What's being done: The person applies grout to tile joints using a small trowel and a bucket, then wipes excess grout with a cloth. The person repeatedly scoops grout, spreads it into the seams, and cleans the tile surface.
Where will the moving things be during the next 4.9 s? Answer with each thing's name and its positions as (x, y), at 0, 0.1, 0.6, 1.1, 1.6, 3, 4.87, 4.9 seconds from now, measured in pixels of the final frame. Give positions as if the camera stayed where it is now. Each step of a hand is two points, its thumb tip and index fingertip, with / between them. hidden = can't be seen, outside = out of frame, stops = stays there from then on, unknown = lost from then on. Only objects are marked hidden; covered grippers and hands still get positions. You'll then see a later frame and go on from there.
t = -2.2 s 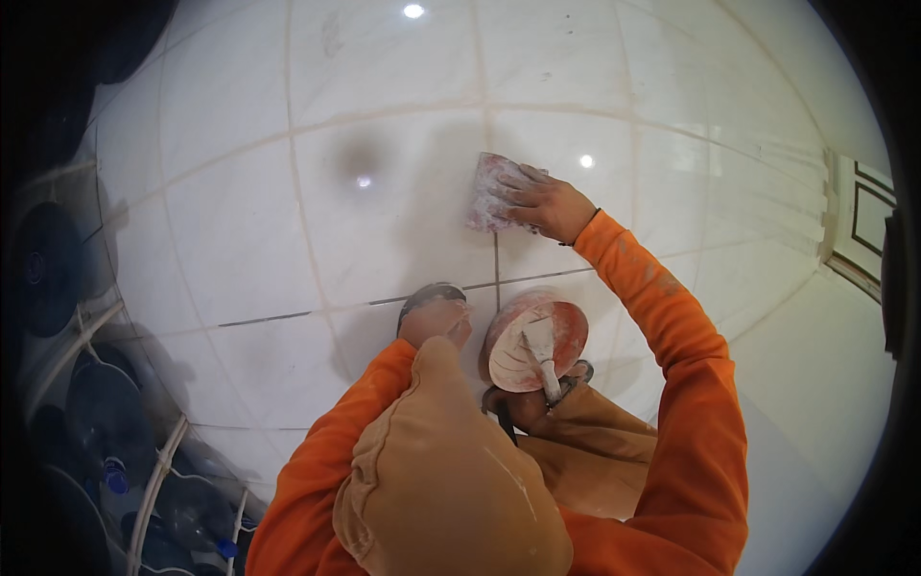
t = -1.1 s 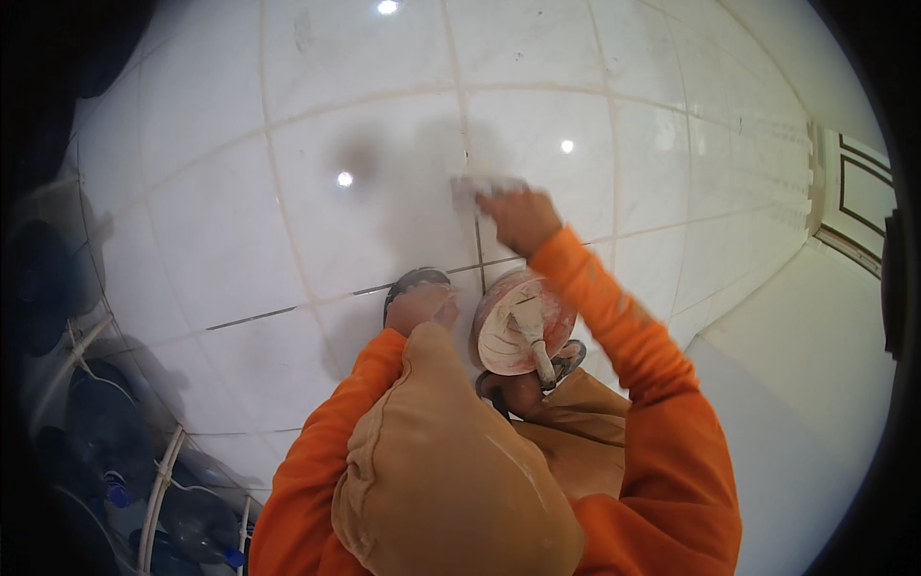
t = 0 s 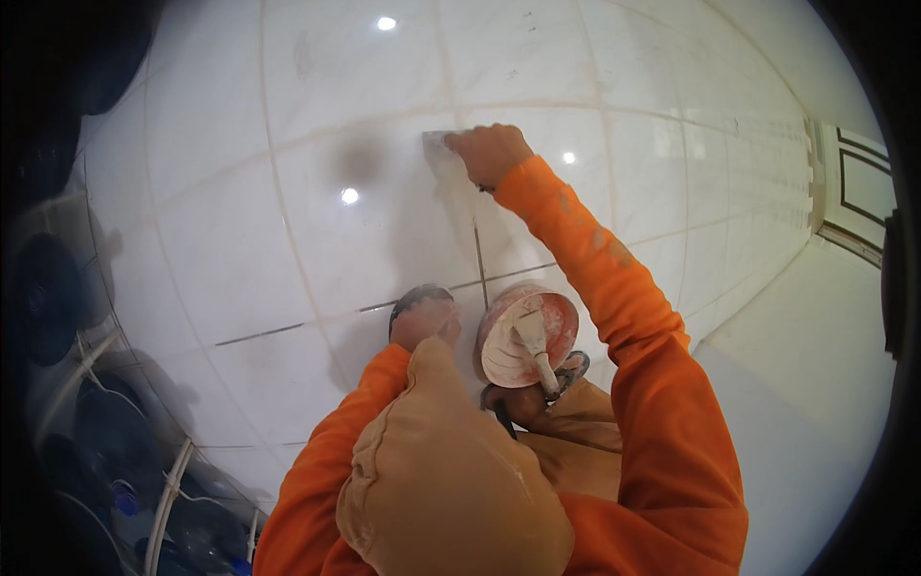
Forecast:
small metal putty knife: (540, 351) (540, 351) (540, 351) (540, 351) (540, 351) (540, 351) (568, 323) (571, 329)
pink grout-stained wiping pad: (443, 140) (471, 179) (493, 156) (493, 274) (459, 226) (493, 209) (484, 223) (478, 225)
left hand: (449, 319)/(452, 310) (450, 321)/(453, 309) (449, 315)/(453, 307) (451, 319)/(456, 304) (436, 319)/(436, 309) (442, 318)/(443, 310) (466, 240)/(473, 227) (461, 245)/(468, 233)
right hand: (477, 166)/(460, 148) (482, 206)/(465, 186) (522, 178)/(489, 157) (499, 294)/(475, 274) (434, 241)/(452, 211) (499, 207)/(495, 202) (547, 354)/(554, 324) (550, 355)/(557, 327)

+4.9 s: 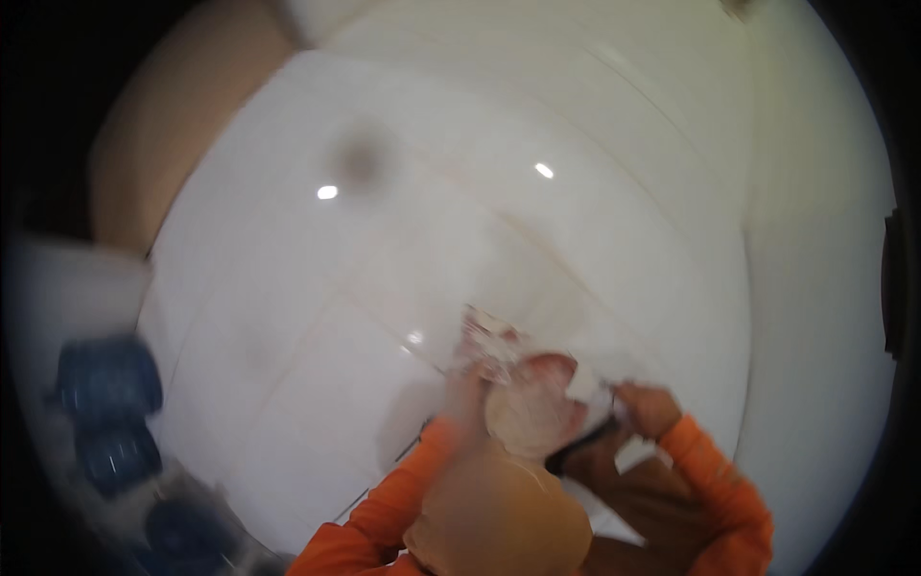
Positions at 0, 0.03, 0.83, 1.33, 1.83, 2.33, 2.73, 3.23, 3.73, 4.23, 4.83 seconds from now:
small metal putty knife: (602, 393) (609, 396) (667, 404) (635, 333) (604, 320) (663, 316) (598, 264) (483, 369) (387, 442) (411, 455) (418, 428)
pink grout-stained wiping pad: (489, 343) (488, 344) (547, 322) (537, 296) (479, 284) (257, 303) (238, 458) (344, 547) (341, 545) (400, 459) (428, 417)
left hand: (483, 369)/(483, 352) (484, 372)/(485, 356) (535, 326)/(540, 309) (531, 309)/(532, 281) (473, 288)/(482, 260) (237, 298)/(240, 285) (243, 488)/(238, 470) (353, 562)/(342, 550) (344, 558)/(340, 548) (408, 466)/(387, 454) (418, 425)/(415, 404)
right hand: (614, 412)/(605, 383) (618, 411)/(611, 382) (663, 433)/(670, 403) (589, 353)/(587, 327) (528, 300)/(533, 280) (595, 280)/(601, 253) (561, 225)/(552, 203) (400, 336)/(376, 310) (394, 380)/(378, 363) (454, 431)/(441, 427) (466, 397)/(451, 389)

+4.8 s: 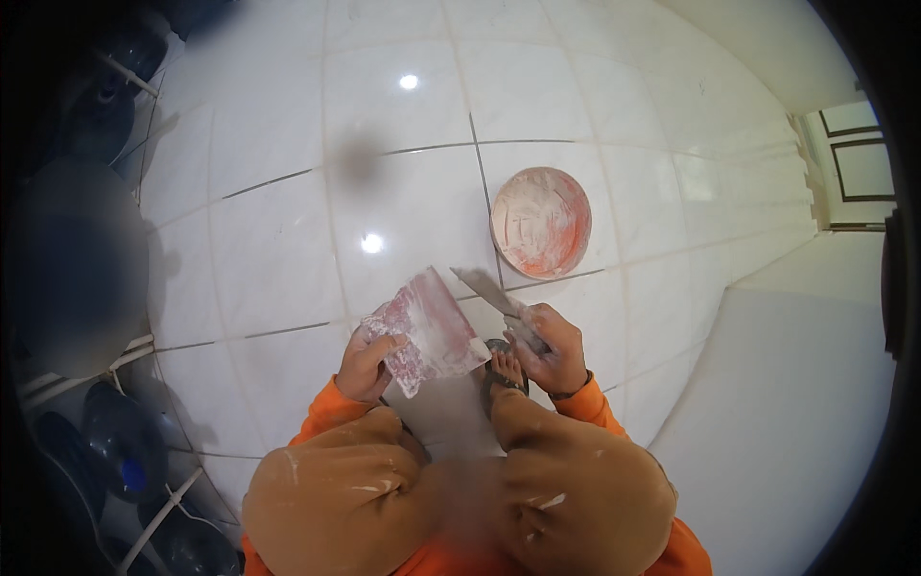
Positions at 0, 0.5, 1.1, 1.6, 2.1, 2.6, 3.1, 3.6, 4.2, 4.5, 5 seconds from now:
red bowl of grout: (541, 222) (541, 222) (541, 222) (541, 222) (541, 222) (537, 218) (539, 222) (548, 209) (555, 200) stops
small metal putty knife: (507, 305) (491, 311) (577, 269) (555, 289) (576, 280) (544, 212) (536, 229) (560, 226) (567, 247) (573, 240) (558, 262)
pink grout-stained wiping pad: (426, 331) (420, 317) (373, 243) (492, 181) (478, 236) (478, 144) (493, 146) (508, 142) (498, 134) (481, 211) (511, 236)
left hand: (401, 335)/(413, 299) (392, 326)/(406, 305) (346, 221)/(361, 227) (481, 186)/(479, 195) (460, 239)/(465, 235) (473, 148)/(464, 160) (482, 156)/(479, 161) (504, 145)/(502, 167) (484, 138)/(489, 144) (466, 189)/(478, 188) (491, 217)/(503, 212)
right hand: (515, 333)/(508, 301) (491, 335)/(490, 303) (574, 297)/(580, 274) (561, 318)/(557, 293) (570, 303)/(578, 279) (557, 230)/(545, 208) (541, 259)/(537, 250) (573, 245)/(563, 235) (578, 267)/(566, 246) (578, 270)/(570, 241) (557, 280)/(558, 252)

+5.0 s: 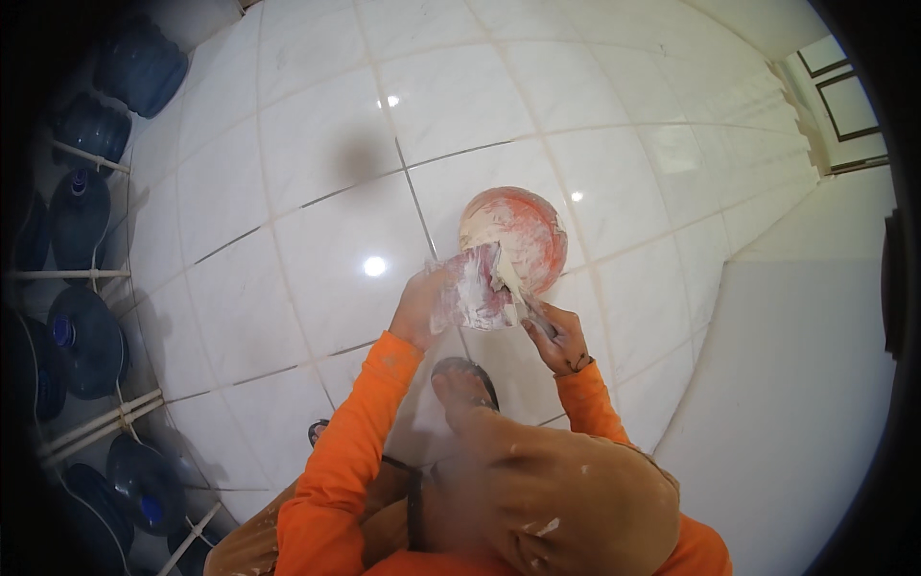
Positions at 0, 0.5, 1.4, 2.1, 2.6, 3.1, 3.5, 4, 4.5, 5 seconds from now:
red bowl of grout: (514, 242) (514, 242) (514, 242) (514, 242) (514, 242) (512, 242) (467, 282) stops
small metal putty knife: (524, 304) (551, 272) (512, 302) (512, 291) (539, 293) (529, 147) (515, 165) (496, 176) (454, 151) (524, 132)
pink grout-stained wiping pad: (472, 288) (442, 240) (459, 271) (456, 261) (443, 273) (480, 295) (409, 340) (241, 421) (296, 464) (291, 466)
left hand: (449, 274)/(462, 265) (411, 236)/(424, 222) (445, 266)/(456, 253) (455, 271)/(461, 247) (440, 282)/(445, 268) (475, 302)/(479, 284) (411, 352)/(422, 335) (234, 426)/(234, 425) (291, 470)/(289, 469) (280, 471)/(276, 464)
right hand: (525, 321)/(522, 294) (546, 304)/(547, 279) (514, 319)/(512, 292) (526, 316)/(512, 290) (562, 309)/(529, 285) (541, 168)/(534, 149) (527, 200)/(524, 190) (502, 201)/(503, 194) (463, 193)/(462, 184) (535, 130)/(533, 133)

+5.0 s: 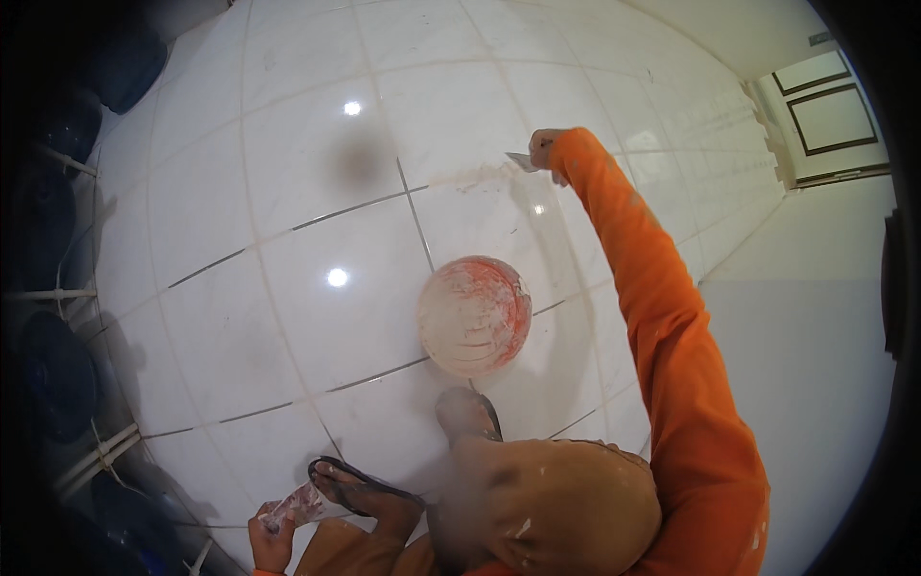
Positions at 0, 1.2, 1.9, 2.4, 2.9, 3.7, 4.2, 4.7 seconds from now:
small metal putty knife: (527, 161) (323, 230) (437, 203) (435, 213) (433, 188) (414, 182) (433, 210) (430, 229)
pink grout-stained wiping pad: (295, 508) (297, 481) (314, 493) (312, 492) (326, 499) (333, 503) (328, 501) (327, 496)
left hand: (286, 514)/(278, 507) (291, 488)/(290, 483) (308, 500)/(309, 497) (305, 498)/(303, 496) (324, 503)/(325, 504) (329, 509)/(332, 510) (324, 506)/(327, 507) (318, 502)/(322, 502)
right hand: (539, 161)/(534, 162) (351, 254)/(355, 249) (475, 236)/(453, 222) (462, 231)/(449, 225) (444, 208)/(433, 198) (444, 201)/(432, 192) (446, 222)/(437, 211) (444, 240)/(428, 227)

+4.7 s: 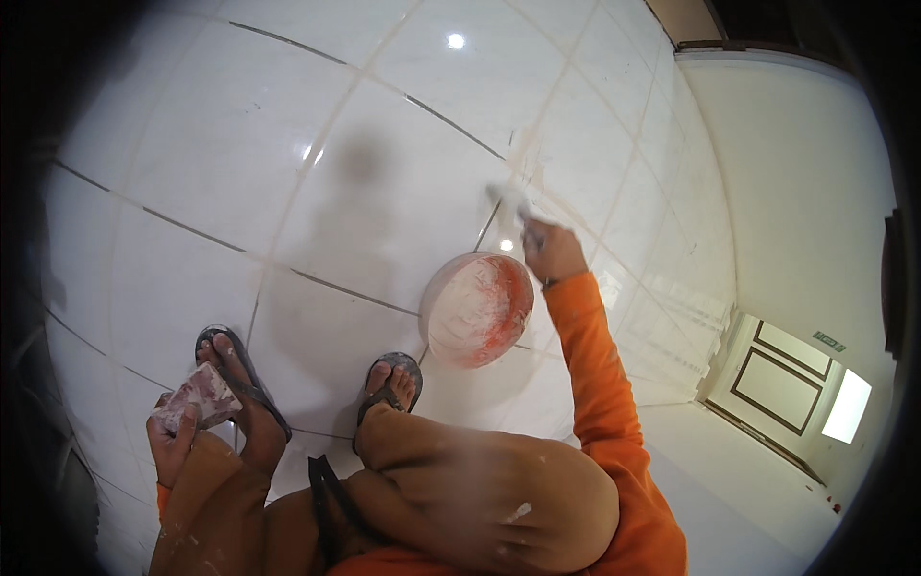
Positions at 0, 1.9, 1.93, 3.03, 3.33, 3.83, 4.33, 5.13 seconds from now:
small metal putty knife: (520, 210) (457, 187) (452, 193) (416, 144) (413, 141) (407, 106) (495, 277) (554, 347)
pink grout-stained wiping pad: (197, 400) (199, 395) (199, 396) (199, 391) (199, 389) (202, 386) (223, 333) (512, 136)
left hand: (183, 403)/(186, 403) (185, 405)/(189, 391) (186, 405)/(190, 391) (185, 401)/(186, 389) (187, 401)/(188, 388) (188, 398)/(188, 378) (210, 350)/(212, 287) (496, 163)/(495, 139)
right hand: (524, 232)/(518, 207) (445, 220)/(453, 201) (443, 217)/(450, 195) (408, 171)/(421, 134) (408, 170)/(420, 129) (399, 168)/(410, 126) (479, 303)/(487, 270) (548, 368)/(552, 344)

